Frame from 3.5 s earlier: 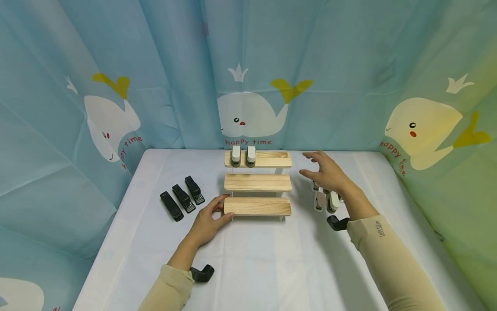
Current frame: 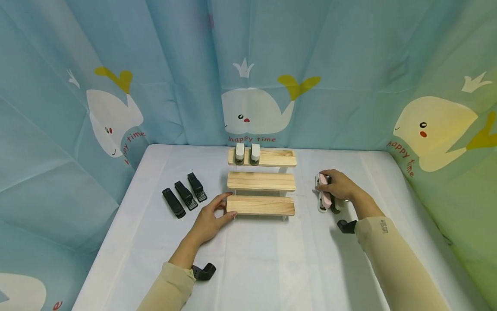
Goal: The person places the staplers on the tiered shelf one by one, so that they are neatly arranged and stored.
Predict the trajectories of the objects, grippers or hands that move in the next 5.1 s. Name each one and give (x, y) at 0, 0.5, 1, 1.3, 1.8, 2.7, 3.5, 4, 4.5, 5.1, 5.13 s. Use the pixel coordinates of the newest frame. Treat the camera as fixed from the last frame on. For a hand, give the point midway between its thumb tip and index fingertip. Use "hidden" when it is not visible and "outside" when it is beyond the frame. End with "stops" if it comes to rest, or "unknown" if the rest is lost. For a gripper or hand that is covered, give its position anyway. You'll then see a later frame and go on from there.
small pink stapler: (321, 181) (321, 180) (322, 180) (322, 180) (321, 179) (317, 175) (311, 166) (309, 162) (306, 156) (301, 153) (301, 153)
right hand: (328, 180) (327, 180) (328, 180) (329, 179) (328, 177) (323, 173) (317, 166) (314, 160) (312, 154) (307, 151) (306, 151)

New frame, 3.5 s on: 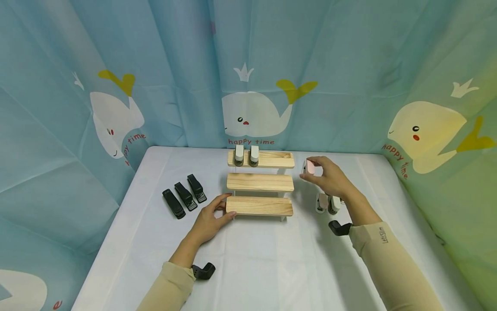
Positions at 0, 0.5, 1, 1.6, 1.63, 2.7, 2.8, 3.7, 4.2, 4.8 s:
small pink stapler: (308, 168) (306, 163) (303, 157) (298, 154) (298, 154) (288, 154) (287, 154) (281, 153) (277, 153) (272, 154)
right hand: (314, 167) (311, 161) (310, 155) (304, 153) (304, 153) (293, 152) (292, 152) (285, 153) (280, 153) (277, 151)

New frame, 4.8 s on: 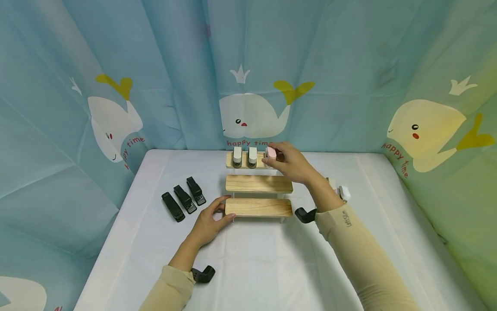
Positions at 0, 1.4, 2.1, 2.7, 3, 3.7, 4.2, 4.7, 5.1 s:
right hand: (275, 152) (271, 152) (272, 151) (273, 151) (276, 151) (291, 154) (300, 159) (308, 166) (313, 171)

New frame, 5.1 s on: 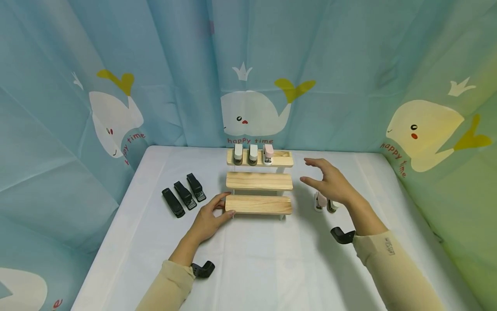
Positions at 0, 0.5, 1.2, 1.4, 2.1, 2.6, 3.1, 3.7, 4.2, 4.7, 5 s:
small pink stapler: (320, 201) (320, 201) (320, 201) (320, 201) (320, 201) (320, 200) (319, 200) (318, 199) (317, 199) (313, 192) (310, 186)
right hand: (312, 169) (316, 178) (323, 191) (324, 193) (329, 197) (329, 198) (328, 199) (327, 200) (326, 199) (321, 190) (318, 184)

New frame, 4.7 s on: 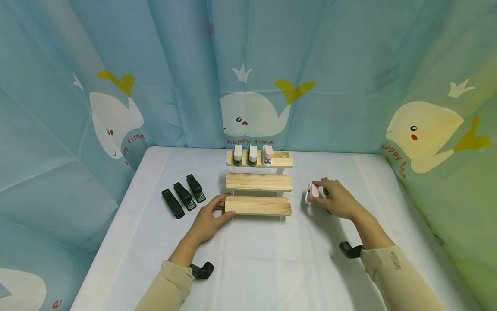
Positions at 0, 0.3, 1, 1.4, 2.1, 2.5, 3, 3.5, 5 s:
small pink stapler: (312, 193) (309, 187) (303, 173) (302, 168) (298, 161) (293, 158) (287, 156) stops
right hand: (321, 191) (317, 185) (311, 172) (309, 166) (306, 159) (301, 155) (294, 153) (290, 152) (294, 155)

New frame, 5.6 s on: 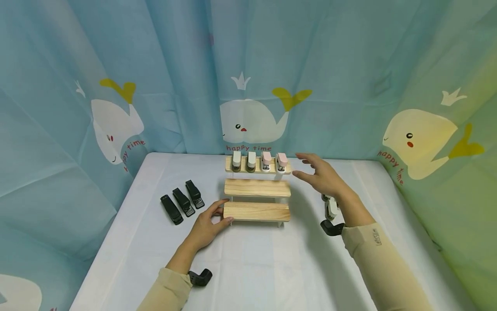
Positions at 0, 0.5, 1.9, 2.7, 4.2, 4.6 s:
right hand: (304, 163) (314, 167) (334, 184) (335, 188) (328, 187) (325, 187)

